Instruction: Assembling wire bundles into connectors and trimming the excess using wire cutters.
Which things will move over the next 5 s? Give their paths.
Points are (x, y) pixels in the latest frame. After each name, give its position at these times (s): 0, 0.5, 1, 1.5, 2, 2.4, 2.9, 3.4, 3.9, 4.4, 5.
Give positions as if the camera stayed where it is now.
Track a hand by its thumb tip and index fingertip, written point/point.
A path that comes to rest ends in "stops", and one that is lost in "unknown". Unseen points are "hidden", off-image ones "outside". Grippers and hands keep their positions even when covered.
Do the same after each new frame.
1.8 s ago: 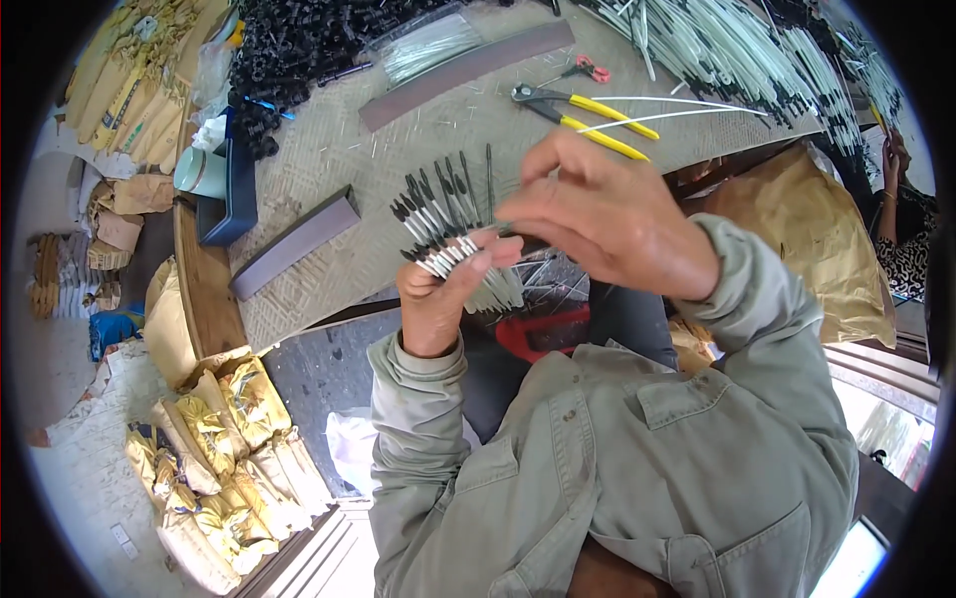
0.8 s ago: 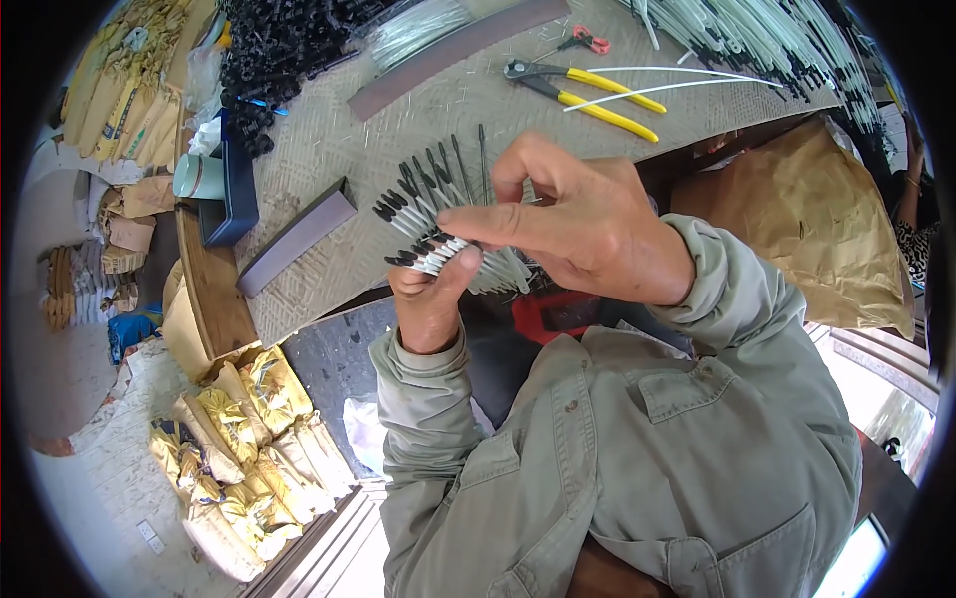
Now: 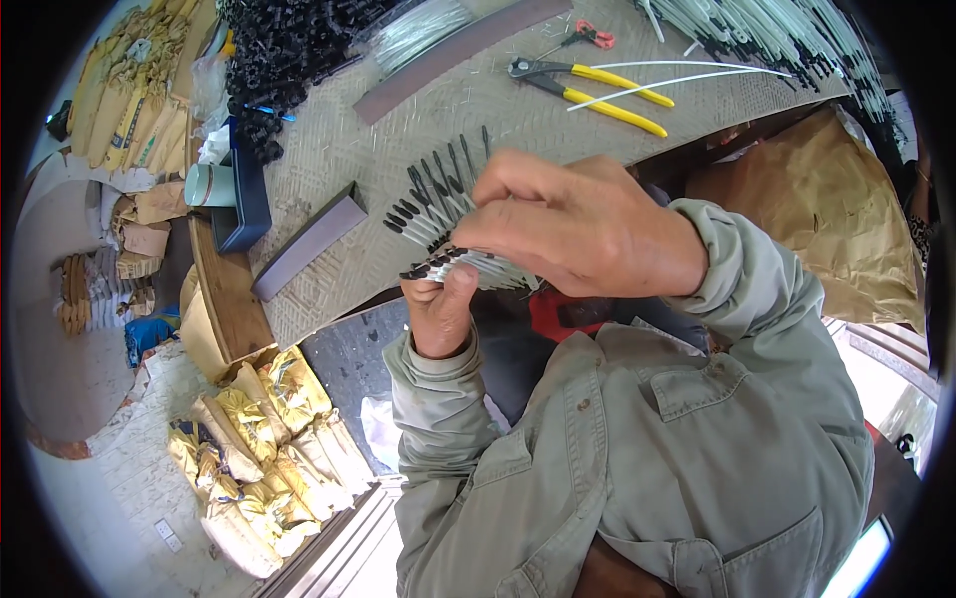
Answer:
thin metal wire: (444, 251) (446, 254) (444, 255) (445, 261) (440, 267) (442, 276) (453, 273) (464, 246) (438, 230) (428, 247) (426, 251)
thin metal wire: hidden hidden hidden hidden hidden hidden hidden hidden (358, 19) (463, 165) (452, 165)
left hand: (463, 274)/(464, 240) (451, 286)/(464, 245) (454, 280)/(468, 235) (442, 287)/(465, 238) (448, 304)/(460, 229) (438, 296)/(482, 236) (502, 265)/(501, 237) (496, 256)/(510, 234) (492, 247)/(502, 224) (488, 254)/(500, 235) (487, 254)/(498, 235)
right hand: (515, 244)/(479, 233) (521, 255)/(491, 235) (527, 254)/(481, 236) (512, 248)/(488, 234) (507, 258)/(479, 245) (497, 261)/(475, 246) (404, 104)/(399, 94) (410, 24)/(413, 18) (397, 17)/(396, 15) (545, 154)/(484, 151) (543, 163)/(478, 151)

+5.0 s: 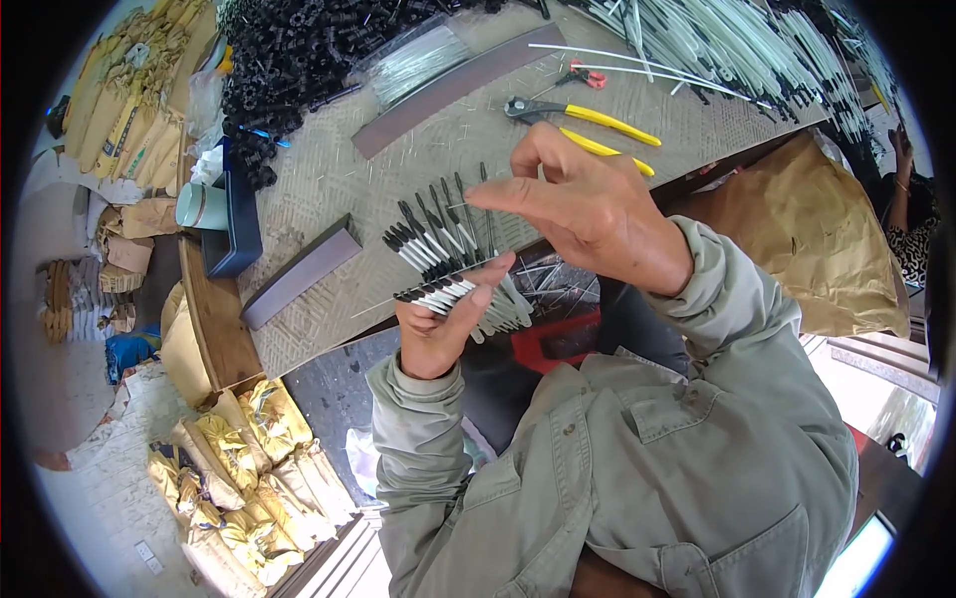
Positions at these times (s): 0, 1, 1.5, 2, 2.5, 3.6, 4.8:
bundle of white rods with black tips: (448, 262) (457, 266) (449, 271) (451, 275) (450, 282) (456, 286) (462, 283)
thin metal wire: (424, 287) (456, 299) (446, 304) (447, 310) (446, 316) (444, 322) (468, 323)
thin metal wire: (457, 205) (465, 223) (428, 237) (428, 242) (413, 251) (406, 277) (419, 270)
left hand: (484, 291)/(495, 272) (500, 303)/(511, 282) (496, 306)/(508, 283) (497, 308)/(504, 284) (500, 312)/(508, 286) (485, 322)/(500, 297) (505, 324)/(514, 295)
right hand: (542, 204)/(484, 192) (482, 234)/(471, 217) (461, 246)/(444, 232) (456, 249)/(450, 233) (449, 261)/(440, 241) (436, 272)/(410, 262) (435, 259)/(436, 242)

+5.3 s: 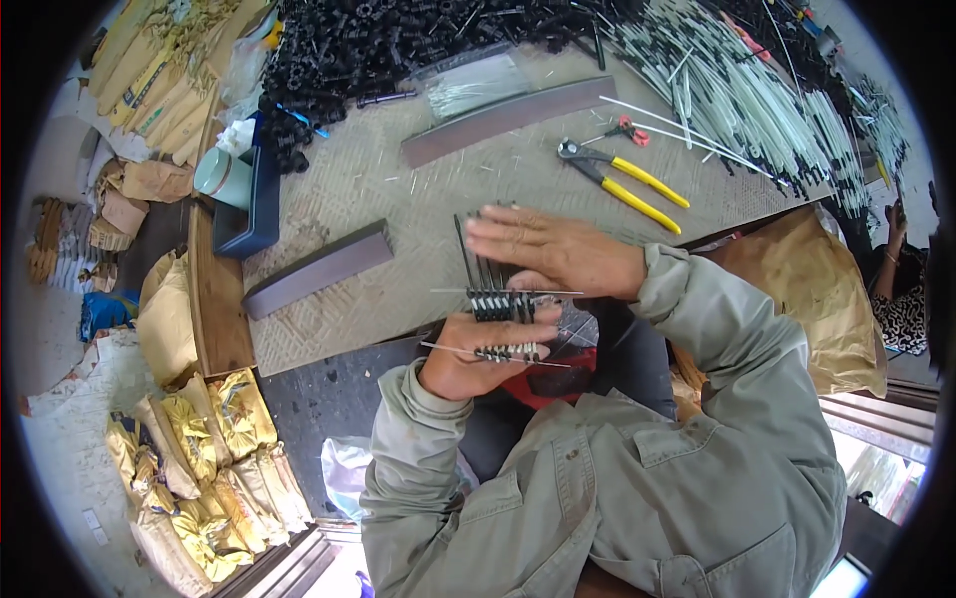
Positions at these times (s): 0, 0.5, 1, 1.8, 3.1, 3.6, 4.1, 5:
bundle of white rods with black tips: (497, 303) (493, 290) (492, 305) (506, 347) (512, 315) (508, 339) (506, 322) (510, 324)
thin metal wire: (500, 354) (483, 348) (487, 361) hidden (531, 383) (516, 398) stops
thin metal wire: (503, 292) (487, 284) (490, 303) hidden (530, 347) (520, 354) stops
left hand: (537, 357)/(547, 332) (528, 350)/(543, 323) (530, 366)/(546, 338) (490, 410)/(481, 351) (491, 333)/(513, 260) (476, 321)/(512, 275) (477, 320)/(509, 259) (471, 312)/(512, 259)
right hand: (519, 288)/(480, 240) (537, 278)/(521, 249) (512, 311)/(465, 263) (502, 271)/(459, 233) (473, 77)/(475, 70) (467, 174)/(461, 166) (527, 206)/(515, 204) (507, 213)/(495, 203)

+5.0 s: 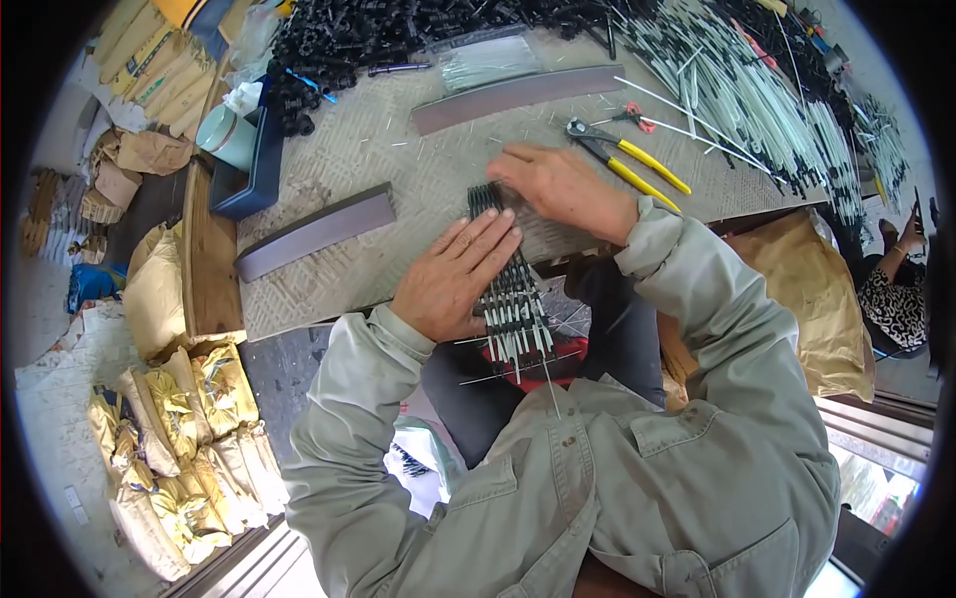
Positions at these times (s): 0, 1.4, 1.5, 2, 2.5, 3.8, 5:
bundle of white rods with black tips: (511, 296) (522, 297) (524, 296) (519, 303) (513, 287) (517, 270) (515, 271)
thin metal wire: (518, 368) (538, 366) (539, 368) (528, 364) (502, 332) hidden (530, 289)
thin metal wire: (515, 332) (538, 328) (540, 332) (523, 309) (505, 285) hidden hidden
thin metal wire: (490, 182) (494, 181) (494, 183) (489, 187) (501, 189) (473, 193) hidden
left hand: (472, 282)/(517, 231) (490, 315)/(524, 233) (491, 316)/(524, 234) (500, 319)/(533, 241) (506, 305)/(539, 242) (539, 299)/(525, 236) (519, 295)/(534, 246)
right hand: (514, 186)/(503, 175) (532, 184)/(518, 172) (527, 188)/(516, 176) (528, 193)/(526, 184) (546, 356)/(521, 339) (555, 327)/(538, 323) (504, 321)/(484, 286)

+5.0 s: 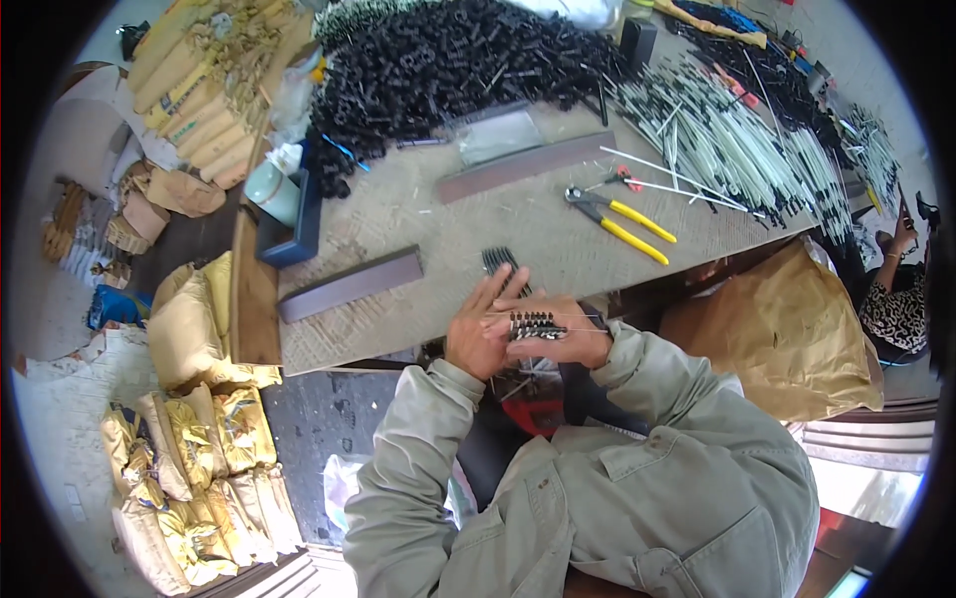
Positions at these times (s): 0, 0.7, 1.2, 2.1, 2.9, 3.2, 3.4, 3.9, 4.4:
bundle of white rods with black tips: (526, 317) (599, 369) (616, 367) (623, 385) (625, 384) (625, 378) stops
thin metal wire: (538, 330) (589, 333) (616, 334) hidden (619, 350) (620, 343) (622, 337) stops
thin metal wire: hidden hidden (614, 326) hidden (629, 342) (627, 334) stops
black plastic ring connector: hidden hidden hidden (540, 355) (571, 337) (571, 336) (575, 330) stops
left hand: (531, 340)/(543, 296) (615, 393)/(606, 366) (371, 191)/(361, 171) (520, 333)/(535, 329) (551, 335)/(565, 318) (556, 332)/(569, 314) stops
right hand: (516, 358)/(500, 328) (595, 364)/(578, 352) (603, 360)/(585, 352) (605, 377)/(594, 354) (610, 388)/(594, 370) (610, 380)/(595, 356) stops

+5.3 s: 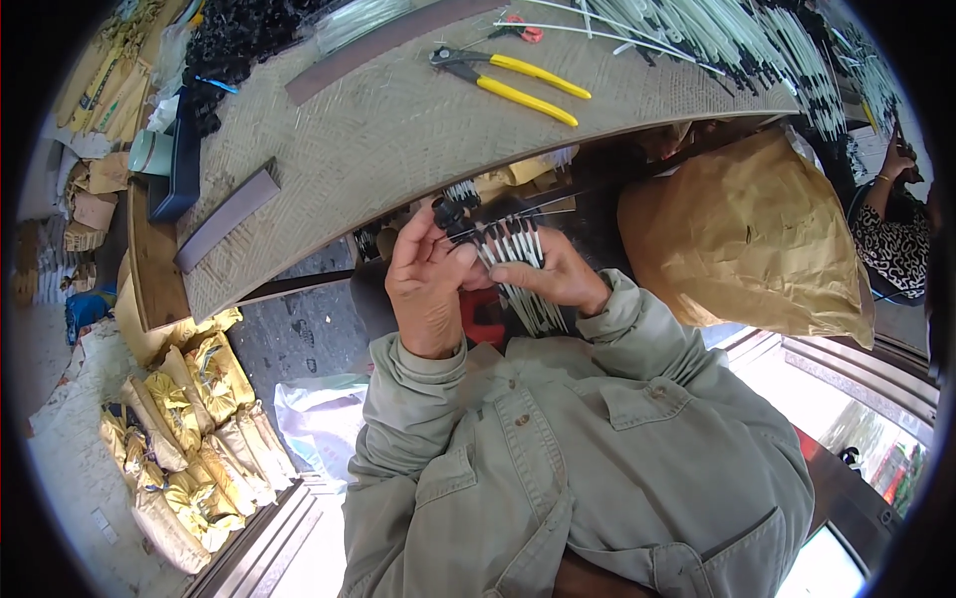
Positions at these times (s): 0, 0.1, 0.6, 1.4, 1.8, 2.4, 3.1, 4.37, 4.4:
bundle of white rods with black tips: (518, 266) (518, 267) (519, 273) (522, 290) (524, 289) (518, 283) (517, 296) (525, 310) (525, 309)
thin metal wire: (505, 224) (505, 226) (505, 232) (495, 239) (493, 254) (495, 250) (495, 261) (492, 274) (492, 273)
black plastic ring connector: (450, 215) (450, 218) (459, 225) (459, 240) (465, 246) (458, 255) (459, 270) (461, 299) (461, 298)
left hand: (461, 251)/(434, 205) (461, 250)/(431, 209) (470, 262)/(444, 215) (461, 258)/(455, 223) (462, 271)/(447, 230) (455, 274)/(441, 236) (450, 291)/(450, 247) (449, 318)/(458, 274) (450, 317)/(460, 274)
right hand: (496, 276)/(477, 249) (494, 279)/(476, 250) (496, 284)/(481, 247) (506, 288)/(489, 221) (549, 236)/(541, 229) (495, 292)/(495, 244) (496, 300)/(489, 279) (504, 318)/(493, 297) (503, 317)/(493, 295)

